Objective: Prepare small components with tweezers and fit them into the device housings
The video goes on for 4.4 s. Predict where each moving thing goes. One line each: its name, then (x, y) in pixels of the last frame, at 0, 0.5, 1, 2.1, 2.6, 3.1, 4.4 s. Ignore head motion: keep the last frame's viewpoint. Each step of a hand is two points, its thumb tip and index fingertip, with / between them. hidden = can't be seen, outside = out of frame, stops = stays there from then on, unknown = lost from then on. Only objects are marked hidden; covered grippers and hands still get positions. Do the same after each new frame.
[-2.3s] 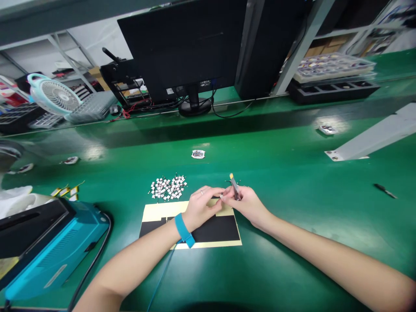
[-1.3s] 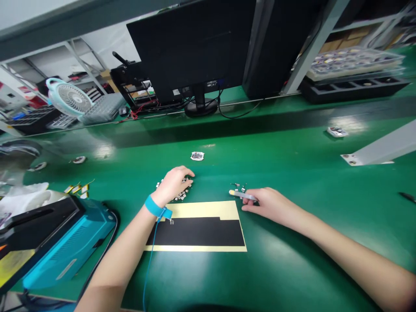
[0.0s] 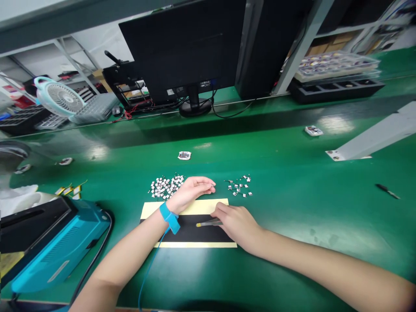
metal tweezers with yellow end: (210, 224) (224, 199) (234, 183) (233, 185) (236, 185) (232, 188) hidden
white device housing with circuit board: (185, 156) (185, 156) (185, 156) (185, 156) (185, 156) (185, 156) (208, 170)
small white wired component: (214, 188) (211, 184) (219, 190) (220, 195) (221, 196) (223, 199) hidden
left hand: (213, 185)/(216, 186) (212, 185)/(212, 180) (219, 193)/(220, 188) (220, 199)/(220, 194) (221, 200)/(219, 195) (225, 204)/(225, 191) (204, 185)/(193, 137)
right hand: (221, 219)/(214, 218) (220, 211)/(222, 213) (222, 193)/(224, 195) (220, 197)/(222, 199) (223, 195)/(234, 197) (223, 202)/(227, 201) unknown

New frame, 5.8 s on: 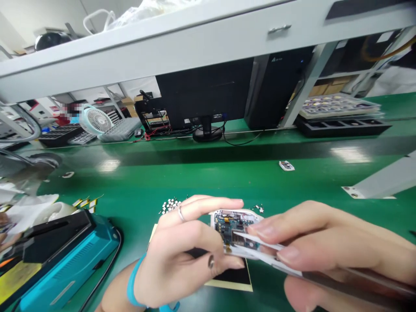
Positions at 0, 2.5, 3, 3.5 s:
metal tweezers with yellow end: (299, 264) (279, 275) (279, 287) hidden
white device housing with circuit board: (235, 231) (238, 247) (239, 254) (239, 259)
left hand: (241, 265)/(224, 262) (261, 299)/(231, 255) (264, 306)/(233, 257) (263, 310)/(235, 259)

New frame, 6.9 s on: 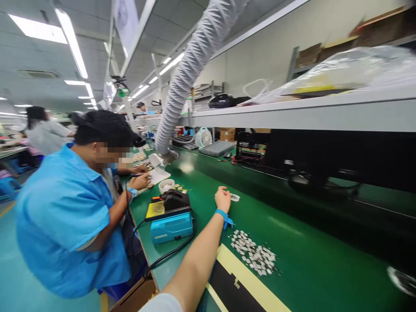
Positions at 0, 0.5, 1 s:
white device housing with circuit board: (234, 198) (262, 199) (262, 199)
left hand: (229, 192)/(229, 188) (388, 262)/(410, 253) (388, 284)/outside

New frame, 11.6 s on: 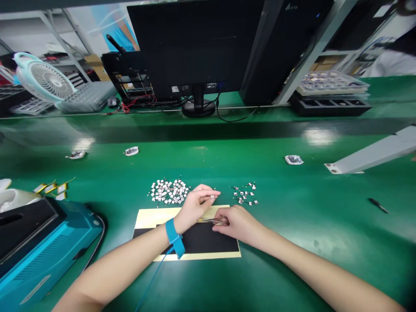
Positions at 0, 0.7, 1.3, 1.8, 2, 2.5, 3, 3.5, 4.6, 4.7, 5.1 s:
metal tweezers with yellow end: (211, 221) (224, 187) (223, 188) (223, 187) (231, 184) (232, 183) (232, 187) (228, 186) (216, 222) (214, 232) (209, 239)
small white wired component: hidden hidden hidden hidden hidden hidden hidden hidden (192, 191) (192, 191) (206, 188)
left hand: (217, 198)/(222, 195) (213, 199)/(216, 198) (211, 202)/(213, 191) (212, 203)/(213, 193) (213, 202)/(212, 193) (214, 202)/(210, 191) (215, 203)/(212, 196) (217, 205)/(214, 199) (188, 189)/(188, 192) (189, 190)/(189, 193) (207, 187)/(205, 189)
right hand: (217, 228)/(218, 226) (216, 198)/(217, 201) (214, 200)/(216, 203) (214, 201)/(217, 202) (215, 200)/(227, 202) (218, 199)/(225, 200) (216, 200)/(218, 202) (216, 201)/(216, 197) (221, 222)/(210, 216) (215, 231)/(211, 220) (224, 227)/(216, 228)

